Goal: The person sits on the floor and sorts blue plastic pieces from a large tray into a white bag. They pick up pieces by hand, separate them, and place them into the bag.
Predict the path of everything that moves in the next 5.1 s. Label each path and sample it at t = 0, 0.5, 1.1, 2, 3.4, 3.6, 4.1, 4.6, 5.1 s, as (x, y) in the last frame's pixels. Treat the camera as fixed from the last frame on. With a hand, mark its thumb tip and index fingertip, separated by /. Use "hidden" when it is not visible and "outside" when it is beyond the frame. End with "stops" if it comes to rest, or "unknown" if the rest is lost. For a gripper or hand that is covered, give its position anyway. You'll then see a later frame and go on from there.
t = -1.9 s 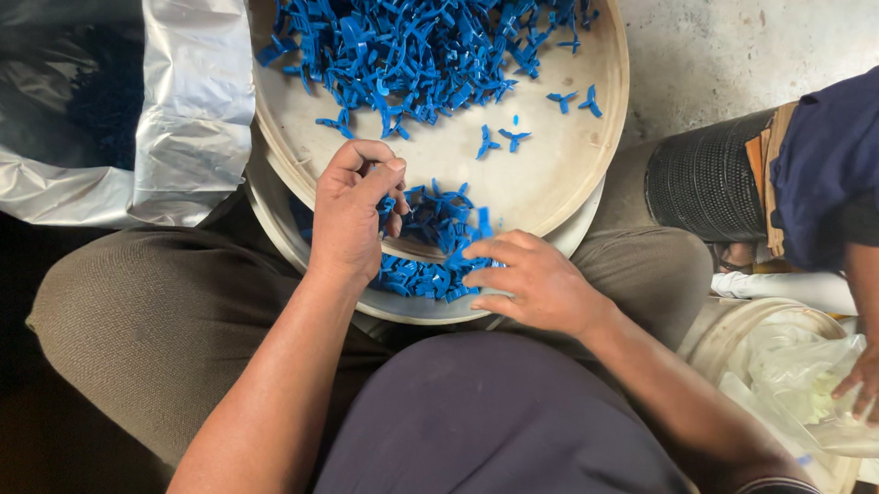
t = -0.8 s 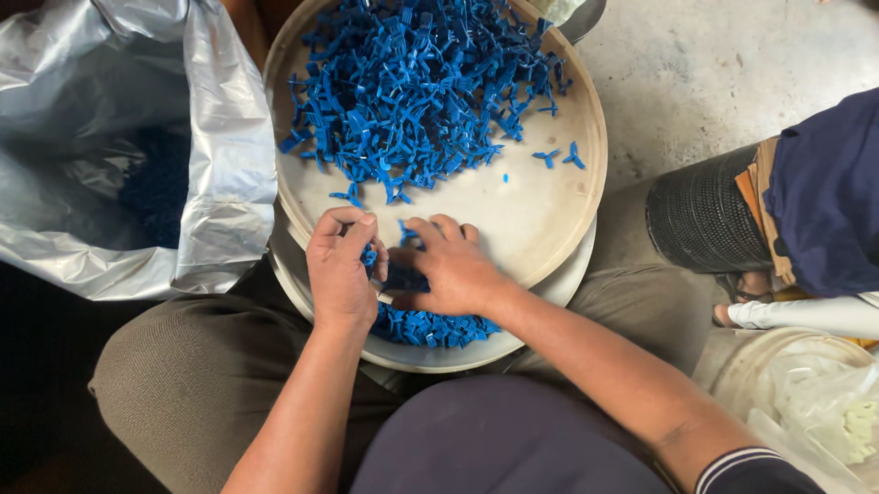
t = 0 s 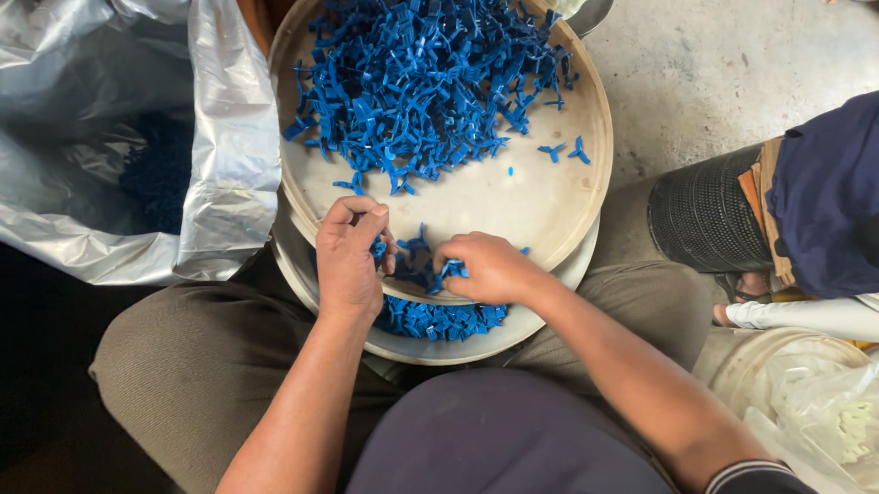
first handful of blue plastic scraps: (378, 248) (379, 252) (383, 251) (384, 251) (360, 247) (364, 249) (371, 253) (375, 252) (379, 256)
bunch of blue plastic propellers: (450, 270) (466, 293) hidden hidden hidden hidden hidden hidden hidden
bunch of blue plastic propellers: hidden (488, 253) (460, 259) (471, 268) hidden hidden hidden hidden hidden
bunch of blue plastic propellers: hidden hidden hidden (416, 253) (446, 273) (457, 278) (458, 328) hidden hidden
bunch of blue plastic propellers: hidden hidden hidden hidden (422, 277) (422, 277) (422, 277) (434, 272) (478, 268)
left hand: (381, 210)/(376, 213) (385, 212)/(379, 216) (387, 213)/(382, 216) (392, 212)/(387, 215) (357, 207)/(354, 214) (365, 208)/(360, 212) (373, 215)/(368, 217) (378, 213)/(373, 217) (384, 216)/(379, 220)
right hand: (447, 286)/(440, 270) (473, 319)/(468, 304) (450, 310)/(440, 271) (470, 284)/(462, 264) (445, 287)/(433, 267) (450, 289)/(445, 280) (453, 342)/(446, 331) (432, 283)/(431, 270) (475, 286)/(464, 268)

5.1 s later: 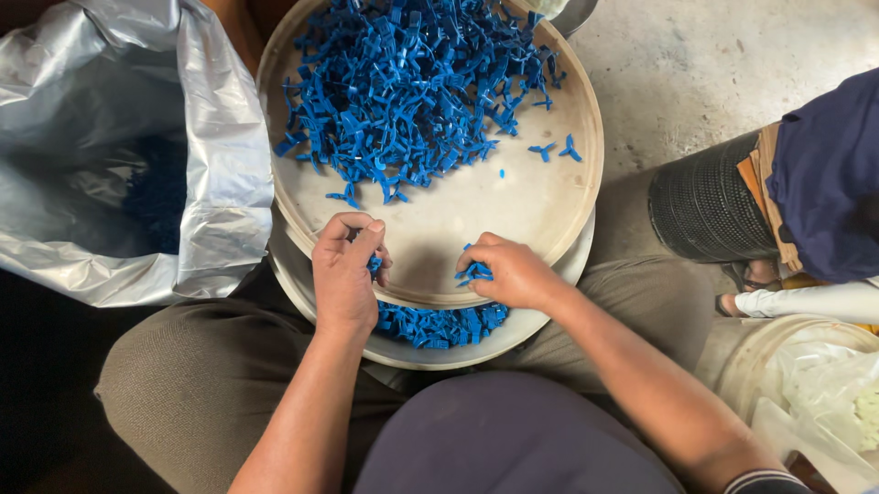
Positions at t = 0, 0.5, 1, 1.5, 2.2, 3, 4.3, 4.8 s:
large round beige tray: (430, 141) (430, 141) (430, 141) (430, 141) (430, 141) (468, 139) (493, 78) (493, 78)
first handful of blue plastic scraps: (374, 265) (377, 266) (385, 271) (395, 260) hidden hidden hidden hidden
bunch of blue plastic propellers: (475, 272) (476, 308) hidden hidden hidden hidden hidden hidden
left hand: (377, 225)/(372, 229) (382, 227)/(378, 230) (390, 233)/(385, 235) (397, 220)/(396, 226) (303, 167)/(256, 141) (428, 273)/(416, 236) (457, 187)/(440, 187) (481, 220)/(463, 217)
right hand: (473, 290)/(462, 272) (491, 322)/(474, 316) (537, 180)/(531, 157) (483, 264)/(480, 245) (432, 189)/(430, 174) (532, 207)/(523, 209) (497, 222)/(492, 204) (494, 234)/(487, 219)

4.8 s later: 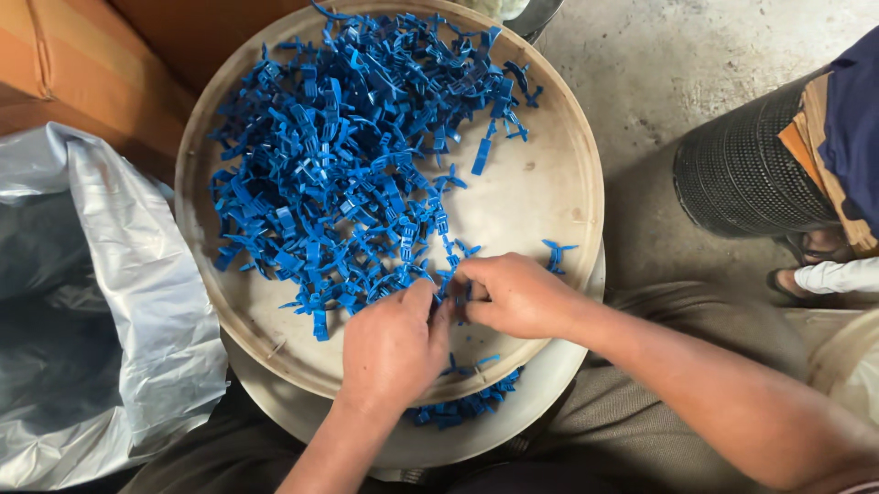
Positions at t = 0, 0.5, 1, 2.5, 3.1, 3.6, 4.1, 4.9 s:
second handful of blue plastic scraps: hidden hidden hidden (414, 307) (422, 296) (434, 307) (405, 304) (391, 302)
left hand: (447, 308)/(429, 304) (432, 306)/(413, 282) (432, 270)/(436, 294) (406, 261)/(425, 276) (456, 299)/(444, 296) (463, 307)/(453, 320) (407, 278)/(417, 279) (425, 280)/(426, 297)
right hand: (470, 310)/(461, 291) (440, 268)/(458, 248) (454, 282)/(448, 271) (474, 267)/(454, 247) (481, 290)/(464, 268) (460, 291)/(447, 291) (497, 285)/(475, 274) (484, 263)/(493, 249)

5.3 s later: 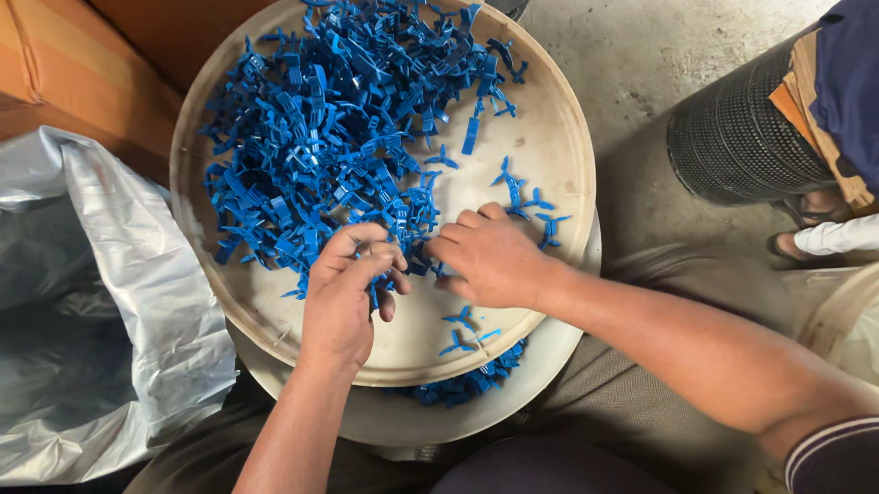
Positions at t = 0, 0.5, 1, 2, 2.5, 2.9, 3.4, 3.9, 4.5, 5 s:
second handful of blue plastic scraps: (376, 288) (407, 291) (393, 292) (360, 295) (380, 298) (389, 284) (427, 299) (397, 292) (395, 276) (402, 263)
left hand: (382, 255)/(386, 246) (448, 301)/(417, 300) (425, 267)/(423, 292) (363, 255)/(371, 253) (397, 267)/(399, 267) (421, 279)/(419, 282) (460, 308)/(439, 299) (401, 263)/(414, 285) (425, 270)/(419, 270) (420, 258)/(428, 266)
right hand: (448, 285)/(442, 256) (447, 267)/(440, 260) (433, 280)/(429, 256) (457, 264)/(444, 260) (507, 191)/(488, 181) (484, 225)/(466, 215) (436, 264)/(450, 252) (490, 193)/(499, 168) (472, 249)/(482, 240) (445, 279)/(441, 267)

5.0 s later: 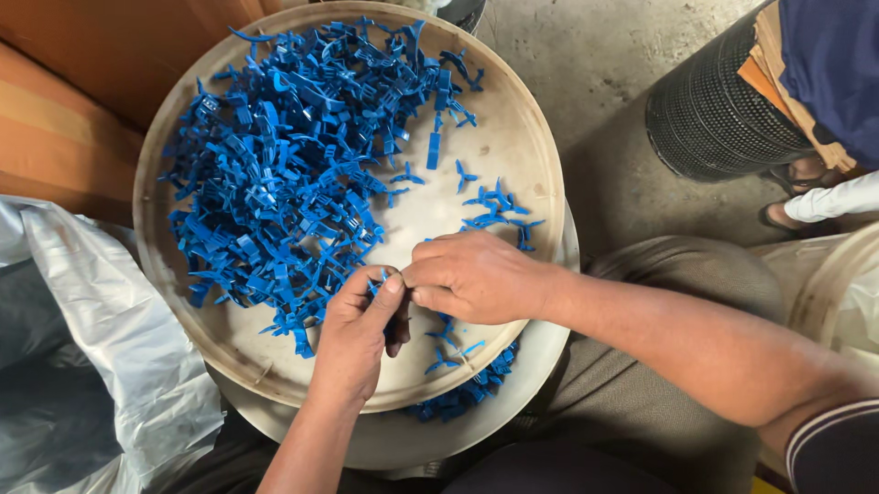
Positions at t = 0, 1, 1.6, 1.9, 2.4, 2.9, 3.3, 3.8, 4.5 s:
second handful of blue plastic scraps: (378, 288) (364, 308) (369, 315) (379, 324) (376, 313) (394, 308) (377, 315) hidden hidden
left hand: (395, 281)/(404, 287) (356, 267)/(371, 291) (353, 266)/(377, 283) (383, 279)/(393, 289) (401, 293)/(391, 290) (420, 286)/(419, 303) (387, 275)/(389, 294) (412, 283)/(414, 294) (426, 322)/(412, 334)
right hand: (420, 300)/(416, 288) (456, 238)/(449, 224) (405, 281)/(405, 262) (450, 242)/(447, 231) (494, 268)/(488, 265) (425, 296)/(427, 281) (464, 319)/(458, 304) (429, 279)/(421, 264) (416, 322)/(427, 301)

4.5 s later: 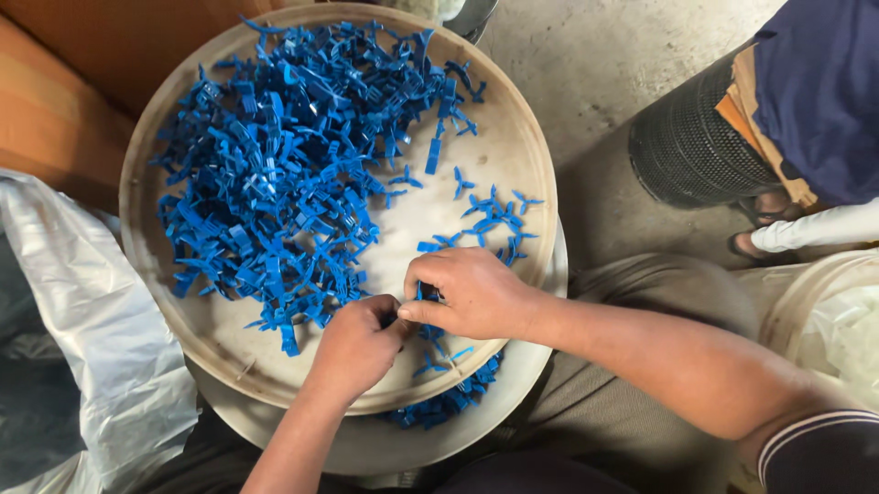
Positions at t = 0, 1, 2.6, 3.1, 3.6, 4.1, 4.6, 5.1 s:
left hand: (417, 321)/(402, 332) (365, 291)/(378, 287) (415, 312)/(394, 332) unknown
right hand: (409, 319)/(421, 299) (448, 206)/(439, 202) (396, 305)/(391, 281) (406, 285)/(392, 275) (411, 247)/(417, 214) (444, 223)/(432, 216) (379, 313)/(361, 300) (431, 268)/(437, 249)

